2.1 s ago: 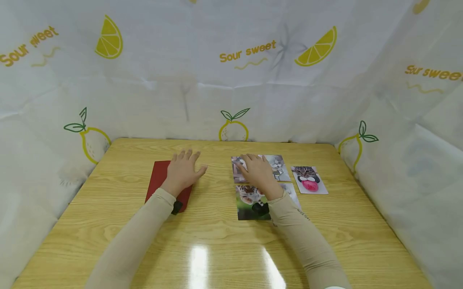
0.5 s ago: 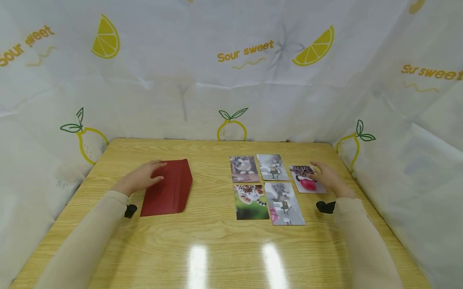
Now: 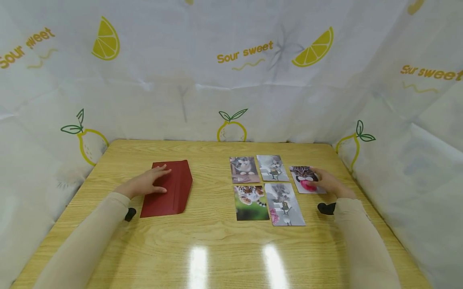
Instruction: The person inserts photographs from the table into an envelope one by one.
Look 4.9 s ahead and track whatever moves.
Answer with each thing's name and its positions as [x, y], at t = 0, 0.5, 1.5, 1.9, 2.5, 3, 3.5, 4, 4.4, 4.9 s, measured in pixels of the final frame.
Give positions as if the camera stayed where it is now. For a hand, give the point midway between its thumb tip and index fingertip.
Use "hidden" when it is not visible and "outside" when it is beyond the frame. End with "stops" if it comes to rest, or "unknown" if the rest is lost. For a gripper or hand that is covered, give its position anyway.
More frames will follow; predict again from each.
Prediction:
red envelope: [168, 189] [167, 190] [168, 189] [175, 189] [189, 188] [200, 188] [206, 188] stops
left hand: [174, 181] [174, 185] [176, 186] [182, 185] [196, 185] [206, 186] [212, 186] stops

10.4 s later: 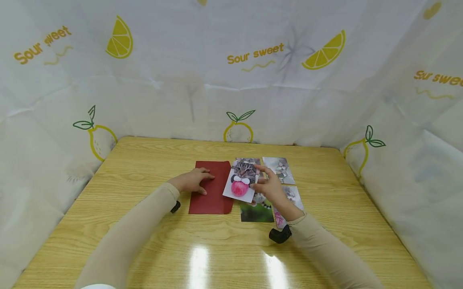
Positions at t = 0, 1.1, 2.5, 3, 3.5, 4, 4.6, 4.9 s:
photo of cat with pink bubble gum: [242, 181] [237, 192] [234, 192] [233, 192] [231, 191] [231, 191] [229, 189] [228, 188]
right hand: [258, 175] [252, 185] [247, 184] [245, 183] [243, 182] [246, 181] [243, 179] [239, 178]

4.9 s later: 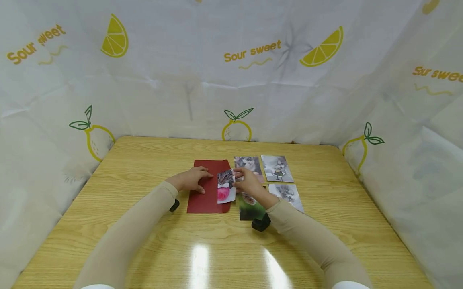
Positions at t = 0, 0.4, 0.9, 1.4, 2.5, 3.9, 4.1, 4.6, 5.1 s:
right hand: [238, 177] [237, 178] [235, 178] [231, 178] [228, 178] [224, 181] [224, 180] [226, 175] [258, 157]

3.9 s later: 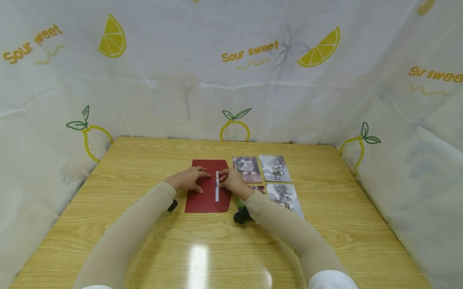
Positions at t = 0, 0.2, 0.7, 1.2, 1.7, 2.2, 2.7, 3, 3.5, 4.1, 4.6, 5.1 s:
gray kitten photo with pink flowers: [287, 199] [287, 199] [287, 199] [287, 199] [287, 199] [287, 199] [287, 199] [285, 206] [285, 206] [285, 204] [288, 190] [275, 175]
right hand: [223, 181] [223, 180] [224, 175] [256, 157] [296, 167] [300, 185] [297, 191] [297, 192] [299, 191] [299, 186] [307, 174] [302, 166]

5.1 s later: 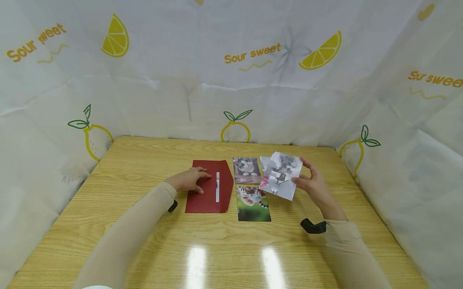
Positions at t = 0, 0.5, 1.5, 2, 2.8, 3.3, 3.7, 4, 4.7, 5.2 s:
gray kitten photo with pink flowers: [281, 176] [261, 172] [238, 183] [239, 182] [234, 187] [231, 189] [229, 189] stops
right hand: [303, 168] [281, 166] [256, 177] [257, 175] [251, 178] [247, 181] [243, 180] [240, 180] [237, 179] [236, 179]

